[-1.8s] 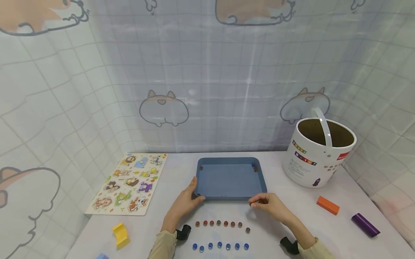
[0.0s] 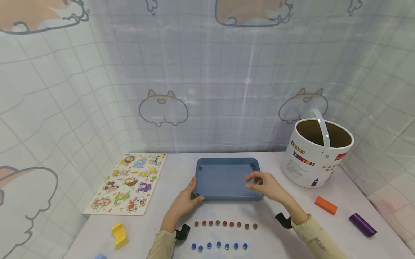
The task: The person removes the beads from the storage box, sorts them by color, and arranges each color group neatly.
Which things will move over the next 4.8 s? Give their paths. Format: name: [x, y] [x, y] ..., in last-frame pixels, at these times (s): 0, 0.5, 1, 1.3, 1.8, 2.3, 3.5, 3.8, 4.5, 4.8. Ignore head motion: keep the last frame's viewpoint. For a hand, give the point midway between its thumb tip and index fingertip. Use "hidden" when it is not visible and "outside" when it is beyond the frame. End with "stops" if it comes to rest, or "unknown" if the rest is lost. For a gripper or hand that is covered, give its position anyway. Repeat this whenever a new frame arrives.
reddish-brown glass bead: [200, 168] [200, 168] [200, 168] [200, 169] [214, 155] [248, 186] [262, 226] stops
right hand: [240, 185] [205, 157] [196, 167] [193, 170] [208, 156] [244, 186] [253, 207] [233, 179] [194, 187] [193, 196]

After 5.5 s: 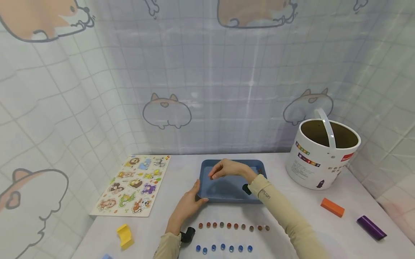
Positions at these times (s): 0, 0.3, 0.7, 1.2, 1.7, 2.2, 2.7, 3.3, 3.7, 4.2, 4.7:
reddish-brown glass bead: [211, 177] [224, 174] [253, 190] [281, 215] [274, 227] [274, 230] stops
blue glass bead: [257, 167] [257, 167] [257, 167] [257, 167] [257, 167] [257, 167] [257, 167] [257, 167] [257, 167] [257, 167] [224, 168]
right hand: [205, 179] [219, 176] [249, 191] [276, 217] [269, 231] [267, 209] [241, 192] [242, 192] [241, 168] [239, 159] [218, 170]

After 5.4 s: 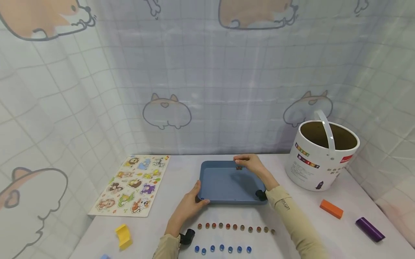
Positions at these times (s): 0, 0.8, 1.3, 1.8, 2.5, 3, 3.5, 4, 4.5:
blue glass bead: [235, 160] [257, 230] [255, 246] stops
reddish-brown glass bead: [240, 168] [240, 168] [240, 168] [240, 168] [240, 168] [240, 168] [241, 168] [242, 167] [243, 159]
right hand: [229, 161] [252, 232] [250, 251] [251, 239] [242, 168] [236, 162] [235, 168] [236, 167] [237, 158]

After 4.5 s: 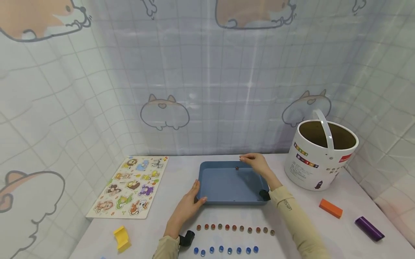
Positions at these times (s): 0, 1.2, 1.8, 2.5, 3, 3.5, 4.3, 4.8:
reddish-brown glass bead: [241, 159] [260, 192] [272, 228] [277, 232] stops
right hand: [235, 158] [254, 193] [266, 231] [268, 235] [271, 234] [269, 197] [233, 161] [232, 168]

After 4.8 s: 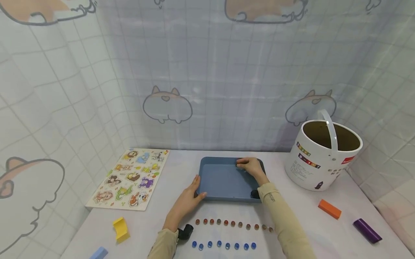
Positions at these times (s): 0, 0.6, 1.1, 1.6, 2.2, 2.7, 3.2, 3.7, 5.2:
reddish-brown glass bead: [238, 165] [238, 168] [251, 156] [266, 168] [285, 206] [283, 229] [284, 230] stops
right hand: [232, 165] [232, 168] [246, 157] [262, 169] [279, 209] [280, 234] [279, 233] [261, 186] [245, 160]

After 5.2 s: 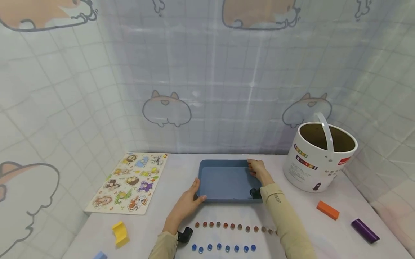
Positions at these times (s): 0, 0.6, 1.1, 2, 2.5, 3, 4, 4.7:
reddish-brown glass bead: [250, 168] [244, 164] [219, 168] [219, 169] [222, 165] [246, 171] [291, 229] [293, 231]
right hand: [244, 162] [238, 160] [212, 168] [212, 170] [216, 164] [241, 170] [287, 233] [261, 195]

